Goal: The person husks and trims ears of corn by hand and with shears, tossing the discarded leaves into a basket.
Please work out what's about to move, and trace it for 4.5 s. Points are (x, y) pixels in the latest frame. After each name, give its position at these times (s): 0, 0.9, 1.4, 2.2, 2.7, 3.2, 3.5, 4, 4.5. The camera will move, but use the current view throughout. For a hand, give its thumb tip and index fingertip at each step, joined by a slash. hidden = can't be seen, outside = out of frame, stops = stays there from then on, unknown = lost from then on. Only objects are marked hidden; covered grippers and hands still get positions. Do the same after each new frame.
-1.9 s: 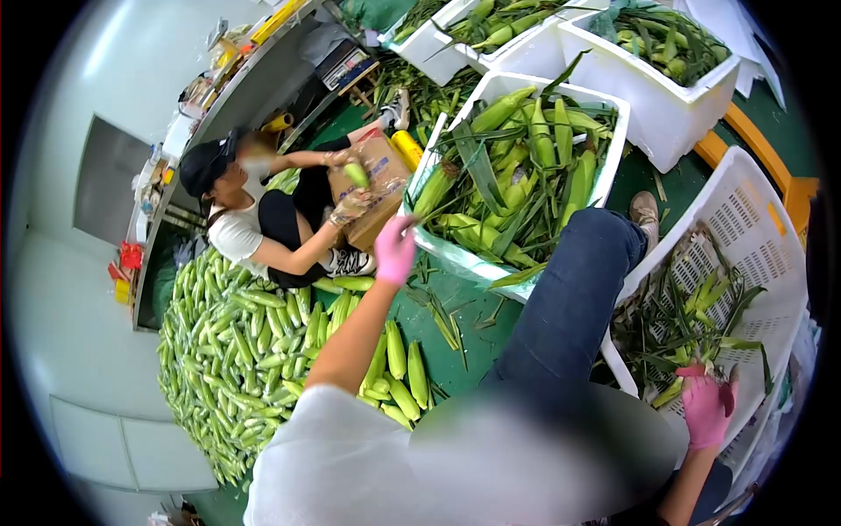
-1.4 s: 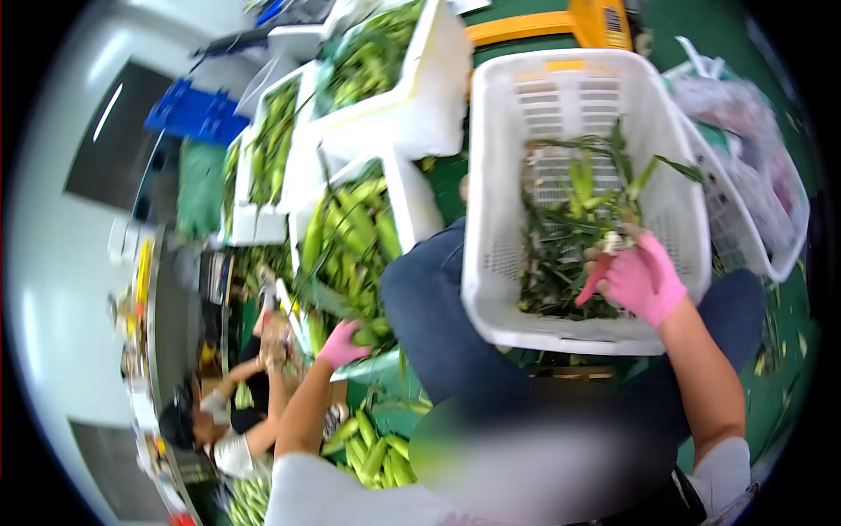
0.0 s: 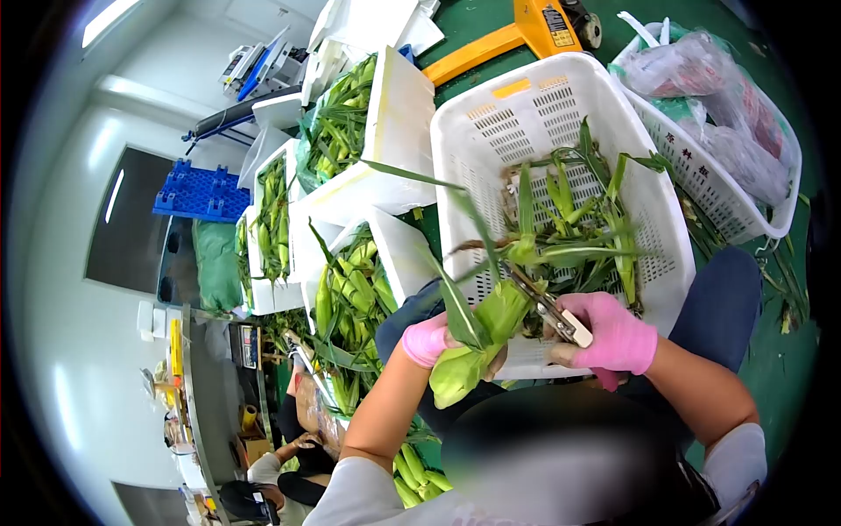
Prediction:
red-handled pruning shears: (557, 316) (552, 311) (551, 320) (582, 244) (570, 290) (573, 304) (585, 321) (533, 360) (504, 352)
ear of corn: (476, 345) (468, 245) (496, 271) (463, 331) (506, 321) (516, 327) (516, 343) (385, 482) hidden
left hand: (465, 327)/(511, 332) (396, 255)/(424, 230) (478, 247)/(496, 237) (435, 286)/(484, 275) (516, 326)/(505, 294) (554, 361)/(537, 304) (543, 381)/(543, 325) (398, 488)/(387, 478) (348, 387)/(332, 386)
right hand: (553, 361)/(551, 331) (535, 344)/(537, 315) (546, 354)/(537, 331) (596, 249)/(571, 254) (542, 330)/(542, 316) (552, 344)/(544, 328) (559, 365)/(549, 346) (545, 343)/(525, 349) (512, 339)/(499, 341)

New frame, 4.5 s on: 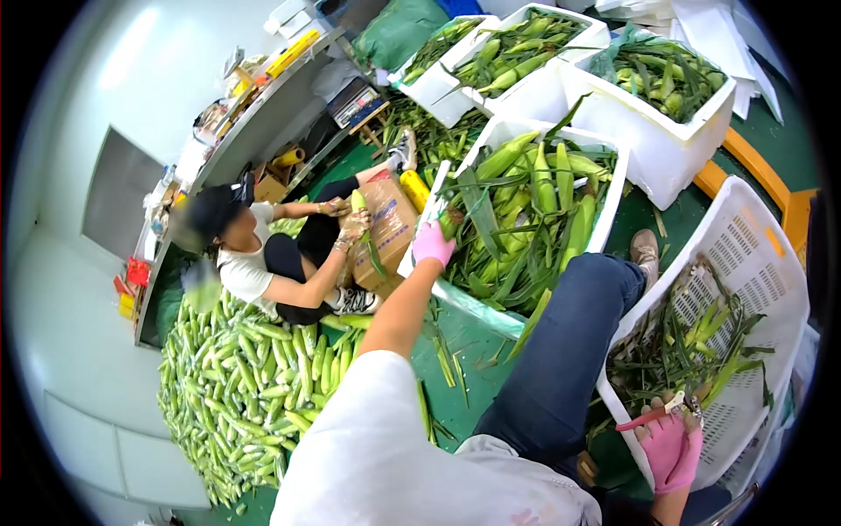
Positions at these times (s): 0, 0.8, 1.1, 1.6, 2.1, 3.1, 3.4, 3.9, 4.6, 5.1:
red-handled pruning shears: (670, 409) (710, 435) (717, 429) (729, 427) (728, 430) (704, 423) (695, 439) (730, 436) (642, 442) (631, 489)
ear of corn: (445, 226) (682, 372) (704, 400) (704, 395) (724, 396) (707, 355) (698, 359) (671, 381) (365, 359) hidden
loose piece of corn husk: hidden hidden hidden hidden hidden hidden hidden hidden (586, 402) (626, 384)
left hand: (449, 242)/(436, 224) (662, 389)/(673, 363) (695, 420)/(694, 385) (705, 402)/(700, 377) (731, 402)/(726, 374) (698, 318)/(701, 324) (689, 311)/(707, 333) (678, 325)/(699, 346) (378, 384)/(357, 371) (599, 402)/(609, 397)
right hand: (694, 413)/(671, 395) (683, 457)/(715, 402) (695, 450)/(729, 399) (709, 446)/(713, 431) (710, 442)/(715, 429) (694, 424)/(716, 402) (680, 448)/(695, 427) (719, 469)/(713, 423) (666, 432)/(649, 428) (647, 498)/(627, 478)

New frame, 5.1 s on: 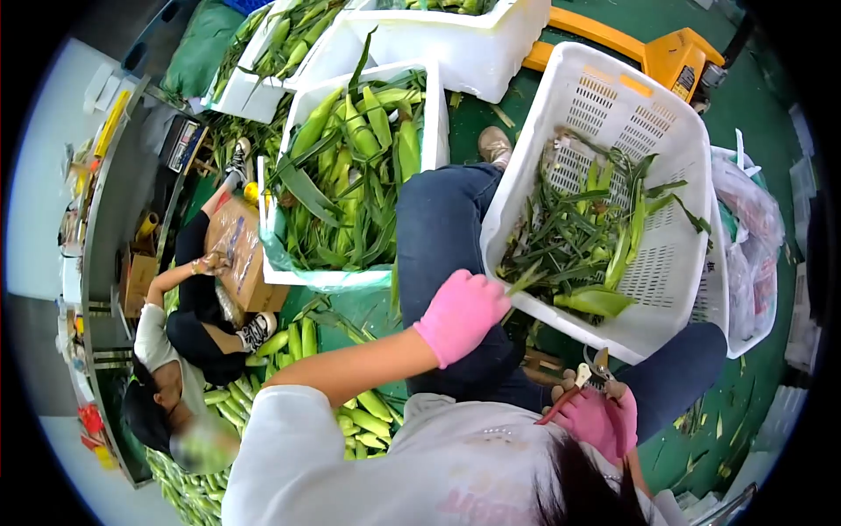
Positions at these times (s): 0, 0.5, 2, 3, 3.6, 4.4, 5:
red-handled pruning shears: (589, 379) (608, 335) (669, 275) (642, 254) (644, 252) (650, 256) (642, 268)
ear of corn: (409, 151) (406, 140) (602, 231) (605, 183) (580, 217) (590, 232) (575, 246)
loose piece of corn husk: (522, 280) (618, 202) hidden hidden hidden hidden hidden
left hand: (498, 312)/(507, 302) (411, 113)/(401, 114) (654, 256)/(639, 214) (563, 159)/(583, 152) (582, 186)/(598, 195) (618, 248)/(601, 199) (593, 252)/(589, 214)
right hand: (613, 380)/(577, 370) (630, 348)/(605, 326) (663, 294)/(660, 268) (630, 261)/(639, 239) (624, 261)/(630, 240) (637, 270)/(637, 266) (631, 290)/(625, 278)

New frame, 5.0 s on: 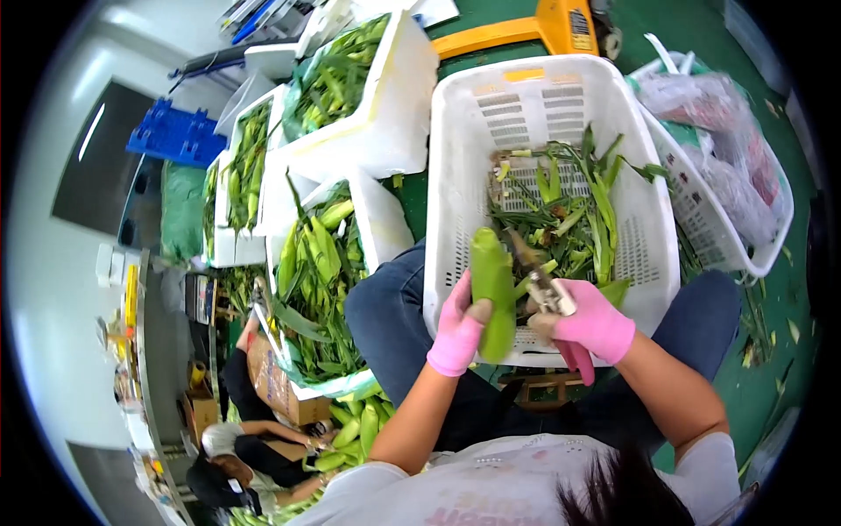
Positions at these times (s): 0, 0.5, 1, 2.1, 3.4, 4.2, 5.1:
red-handled pruning shears: (547, 292) (524, 392) (506, 352) (613, 257) (622, 220) (573, 286) (567, 309)
ear of corn: (493, 292) (364, 457) hidden hidden hidden hidden hidden
ear of corn: hidden hidden (291, 315) (518, 218) (487, 255) (521, 269) (484, 332)
left hand: (486, 302)/(484, 262) (376, 467)/(362, 461) (289, 314)/(286, 306) (517, 298)/(502, 253) (459, 295)/(506, 271) (523, 269)/(518, 244) (459, 315)/(519, 340)
right hand: (535, 323)/(536, 308) (541, 399)/(522, 377) (522, 376)/(500, 353) (583, 292)/(596, 227) (617, 234)/(623, 205) (552, 312)/(541, 273) (551, 349)/(539, 301)

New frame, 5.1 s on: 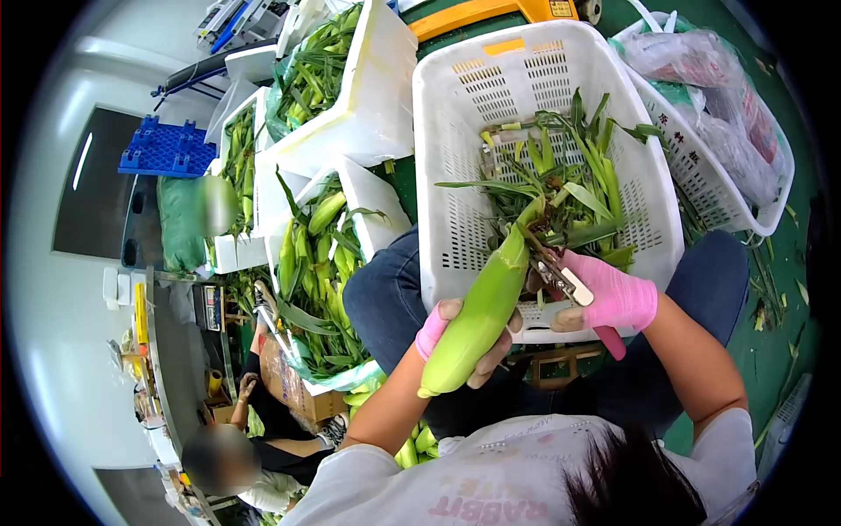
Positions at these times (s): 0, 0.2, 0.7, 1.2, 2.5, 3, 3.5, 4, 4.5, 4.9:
red-handled pruning shears: (564, 281) (560, 291) (522, 341) (508, 371) (560, 206) (545, 210) (540, 237) (603, 190) (563, 218) (585, 210)
ear of corn: (478, 313) (468, 325) (360, 435) hidden hidden hidden hidden hidden hidden hidden
ear of corn: (326, 210) (326, 210) (326, 210) (322, 214) (503, 195) (498, 217) (503, 240) (478, 202) (521, 228) (543, 189)
left hand: (449, 297)/(516, 318) (435, 308)/(503, 332) (373, 440)/(361, 439) (309, 245)/(304, 235) (495, 216)/(477, 186) (461, 199)/(489, 207) (453, 202)/(515, 219) (472, 217)/(465, 180) (528, 248)/(505, 213) (539, 275)/(568, 258)
right hand: (549, 326)/(533, 275) (553, 331)/(542, 294) (537, 335)/(508, 338) (492, 284)/(480, 265) (552, 240)/(558, 174) (541, 236)/(531, 181) (542, 269)/(523, 256) (597, 186)/(592, 197) (549, 219)/(527, 240) (566, 216)/(550, 225)

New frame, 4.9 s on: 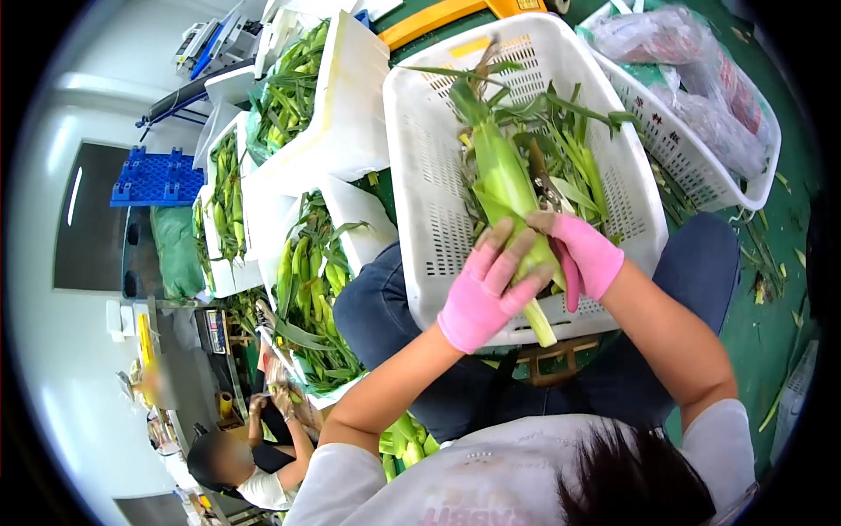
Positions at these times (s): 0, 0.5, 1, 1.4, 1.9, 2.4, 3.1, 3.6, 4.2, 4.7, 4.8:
red-handled pruning shears: (552, 210) (539, 220) (549, 231) (529, 249) (513, 292) (505, 267) (491, 281) (507, 337) (500, 329) (567, 184) (573, 191)
ear of corn: (507, 195) (472, 200) (411, 234) (448, 275) (408, 318) (335, 414) (341, 461) hidden hidden hidden hidden
ear of corn: (284, 275) (284, 275) (284, 275) (284, 275) (284, 275) (284, 275) (284, 275) (284, 273) (282, 229) (502, 192) (505, 208)
left hand: (512, 279)/(538, 260) (497, 187)/(478, 161) (426, 200)/(428, 192) (483, 267)/(479, 230) (392, 307)/(462, 312) (334, 410)/(352, 389) (287, 409)/(294, 407) (279, 282)/(273, 286) (259, 283)/(284, 263) (467, 255)/(477, 204) (495, 277)/(478, 206)
right hand: (531, 220)/(517, 229) (526, 246)/(526, 194) (543, 254)/(549, 213) (511, 281)/(504, 225) (515, 330)/(488, 297) (515, 250)/(495, 260) (497, 264)/(481, 274) (527, 319)/(505, 334) (504, 357)/(490, 321) (561, 229)/(548, 156) (573, 234)/(548, 160)

